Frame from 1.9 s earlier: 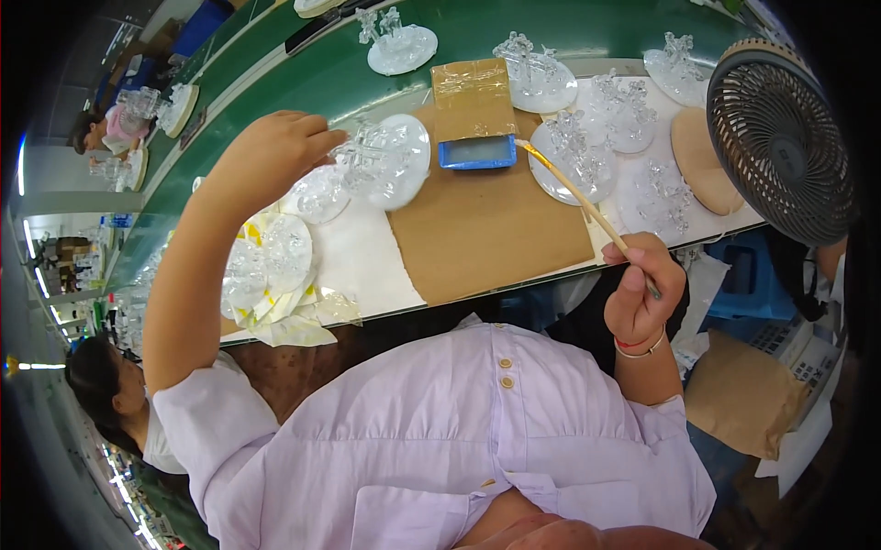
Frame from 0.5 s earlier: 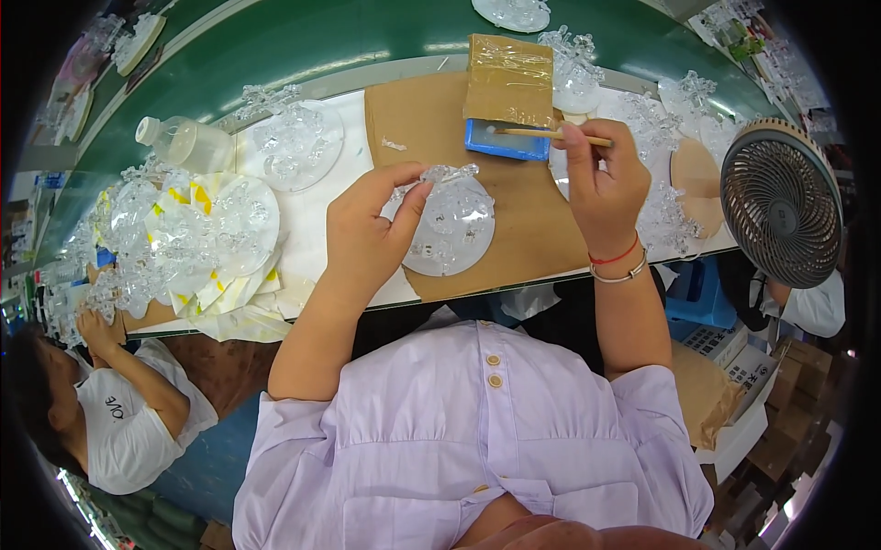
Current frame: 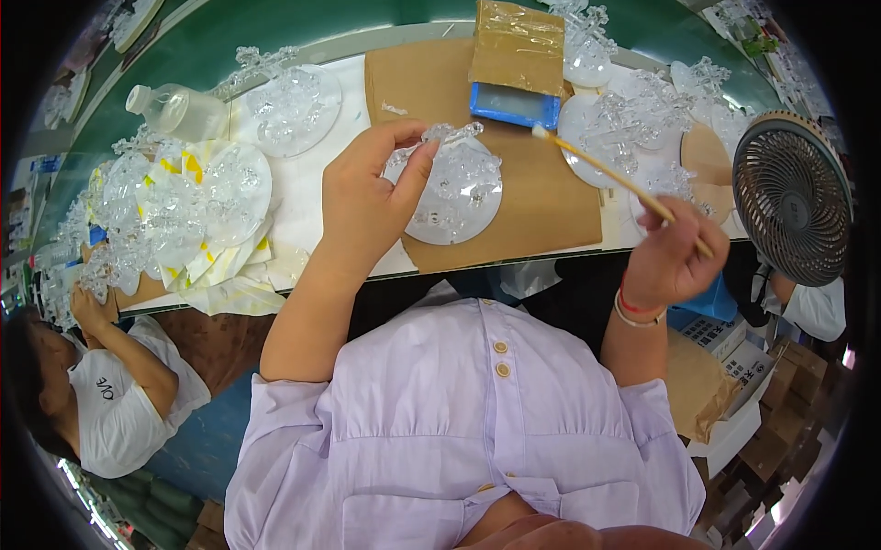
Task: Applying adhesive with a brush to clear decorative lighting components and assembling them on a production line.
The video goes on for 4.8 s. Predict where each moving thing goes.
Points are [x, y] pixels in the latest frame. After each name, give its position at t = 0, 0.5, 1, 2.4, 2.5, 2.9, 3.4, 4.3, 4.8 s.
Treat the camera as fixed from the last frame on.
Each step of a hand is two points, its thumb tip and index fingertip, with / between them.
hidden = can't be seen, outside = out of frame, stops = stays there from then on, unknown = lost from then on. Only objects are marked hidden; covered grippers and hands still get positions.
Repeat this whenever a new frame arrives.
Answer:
wooden-handled glue brush: [622, 183] [533, 264] [491, 223] [485, 233] [473, 226] [446, 247] [470, 167] [518, 206] [483, 203]
clear ornament on round white base: [449, 184] [454, 183] [453, 183] [449, 198] [446, 198] [450, 201] [441, 207] [447, 199] [453, 195]
left hand: [430, 148]/[421, 129] [431, 148]/[420, 131] [429, 149]/[421, 131] [451, 155]/[443, 135] [450, 157]/[443, 137] [449, 155]/[441, 136] [440, 148]/[424, 142] [446, 156]/[434, 140] [443, 152]/[438, 133]
right hand: [682, 218]/[680, 211] [555, 283]/[560, 280] [496, 263]/[508, 259] [515, 257]/[513, 254] [503, 243]/[503, 240] [448, 275]/[456, 277] [450, 171]/[475, 165] [534, 206]/[543, 204] [487, 227]/[501, 223]

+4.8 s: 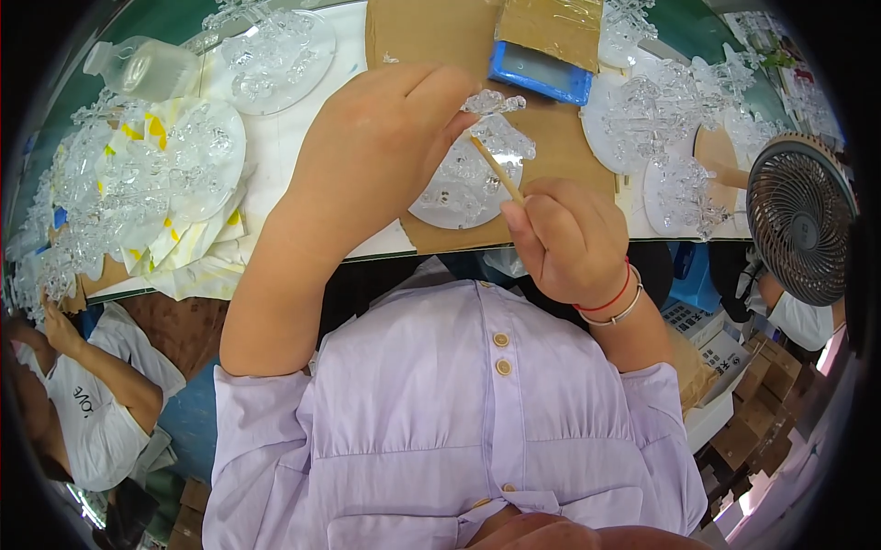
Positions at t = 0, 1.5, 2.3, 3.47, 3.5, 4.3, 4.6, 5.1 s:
wooden-handled glue brush: [505, 180] [587, 163] [589, 190] [566, 240] [562, 244] [544, 249] [542, 248] [560, 241]
left hand: [461, 115]/[460, 91] [445, 116]/[438, 94] [428, 115]/[421, 91] [423, 112]/[416, 82] [423, 111]/[416, 82] [392, 147]/[375, 127] [394, 151]/[381, 122] [402, 147]/[402, 104]
right hand: [507, 207]/[527, 206] [597, 161]/[605, 162] [594, 203]/[604, 196] [572, 267]/[590, 264] [569, 276]/[586, 274] [545, 284]/[568, 278] [550, 284]/[567, 280] [573, 270]/[585, 268]

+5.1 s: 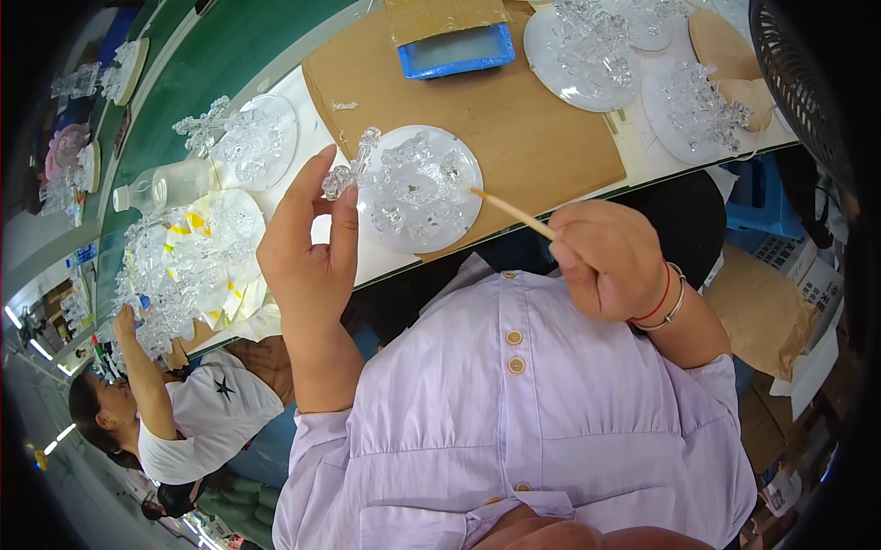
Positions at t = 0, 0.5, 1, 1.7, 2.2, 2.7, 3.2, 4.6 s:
wooden-handled glue brush: [524, 219] [535, 192] [543, 180] [540, 170] [536, 199] [530, 191] [536, 198] [523, 44]
clear ornament on round white base: [416, 188] [418, 172] [424, 168] [422, 163] [420, 164] [419, 165] [418, 165] [397, 175]
left hand: [351, 188]/[331, 157] [346, 182]/[328, 153] [353, 183]/[329, 152] [347, 183]/[325, 155] [347, 179]/[323, 154] [358, 185]/[327, 157] [367, 180]/[335, 150] [405, 211]/[358, 198]
right hand: [554, 245]/[560, 240] [557, 205]/[558, 200] [555, 188]/[561, 183] [548, 178]/[555, 170] [549, 215]/[556, 208] [551, 209]/[557, 206] [557, 217]/[562, 214] [544, 44]/[549, 39]

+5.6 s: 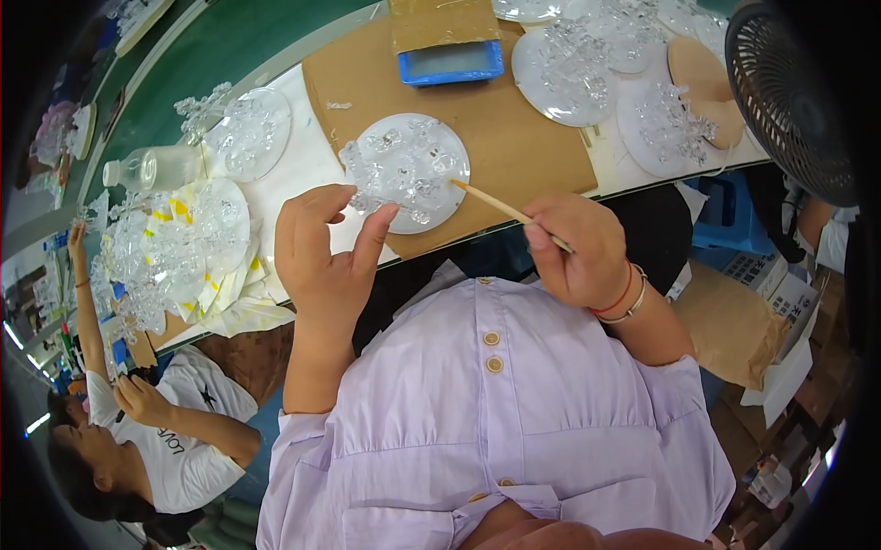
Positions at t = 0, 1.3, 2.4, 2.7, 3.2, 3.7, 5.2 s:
wooden-handled glue brush: [512, 213] [515, 191] [518, 192] [526, 197] [529, 193] [519, 193] [515, 200]
left hand: [393, 207]/[352, 192] [393, 210]/[350, 192] [403, 212]/[363, 197] [403, 216]/[362, 193] [389, 217]/[375, 181] [401, 217]/[387, 194] [427, 211]/[408, 206]
right hand: [529, 223]/[535, 217] [530, 195]/[534, 190] [535, 196]/[540, 191] [544, 205]/[547, 199] [544, 198]/[549, 193] [536, 199]/[538, 196] [535, 205]/[540, 200]

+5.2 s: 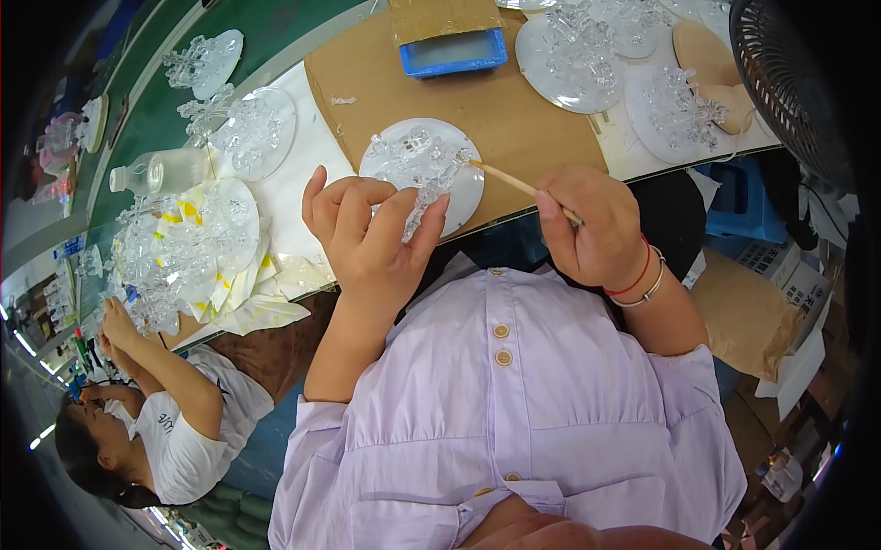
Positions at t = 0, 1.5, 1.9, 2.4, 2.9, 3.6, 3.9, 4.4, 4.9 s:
wooden-handled glue brush: [524, 188] [529, 189] [559, 206] [617, 182] [621, 177] [511, 237] [524, 185] [536, 176] [513, 214]
left hand: [436, 202]/[417, 198] [416, 238]/[388, 188] [427, 232]/[395, 188] outside [386, 70]/[378, 27] [408, 216]/[404, 191] [419, 217]/[408, 200] [436, 192]/[419, 179] [420, 197]/[418, 178]
right hand: [545, 193]/[550, 187] [549, 198]/[552, 192] [599, 213]/[598, 206] [685, 198]/[679, 193] [696, 184]/[691, 182] [537, 243]/[542, 248] [548, 193]/[553, 194] [556, 183]/[563, 181] [525, 223]/[532, 222]

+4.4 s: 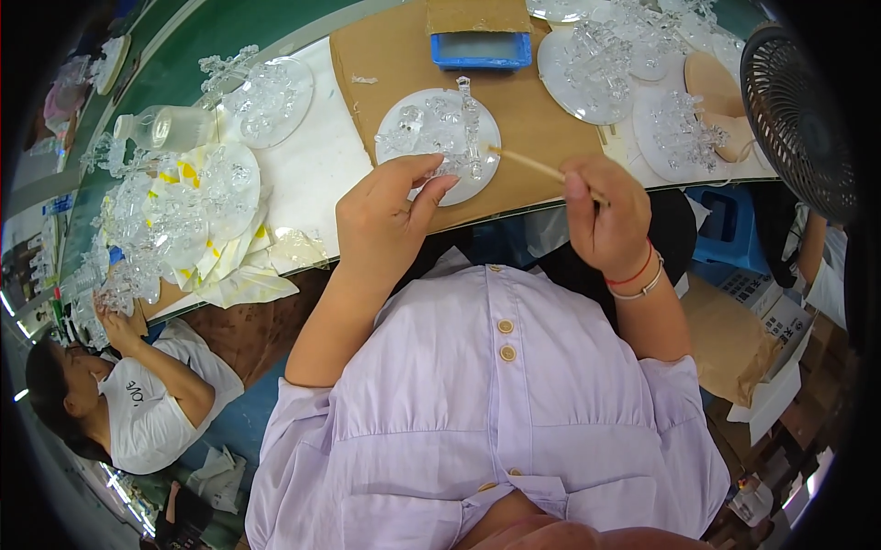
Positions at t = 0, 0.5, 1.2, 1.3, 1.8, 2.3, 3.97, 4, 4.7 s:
wooden-handled glue brush: [548, 172] [523, 205] [549, 195] [544, 212] [545, 210] [553, 162] [643, 168] [649, 168] [645, 133]
clear ornament on round white base: [438, 144] [438, 146] [440, 144] [439, 144] [440, 145] [441, 148] [380, 94] [361, 73] outside
left hand: [448, 178]/[433, 163] [431, 181]/[432, 162] [440, 178]/[439, 160] [442, 178]/[440, 160] [445, 179]/[443, 163] [433, 182]/[431, 161] [273, 55]/[275, 33] [247, 26]/[250, 4] outside
right hand: [566, 181]/[573, 179] [533, 215]/[541, 214] [571, 206]/[576, 204] [567, 220]/[573, 219] [568, 220]/[574, 219] [575, 166]/[579, 163] [698, 275]/[704, 227] [697, 278]/[706, 231] [655, 235]/[667, 202]

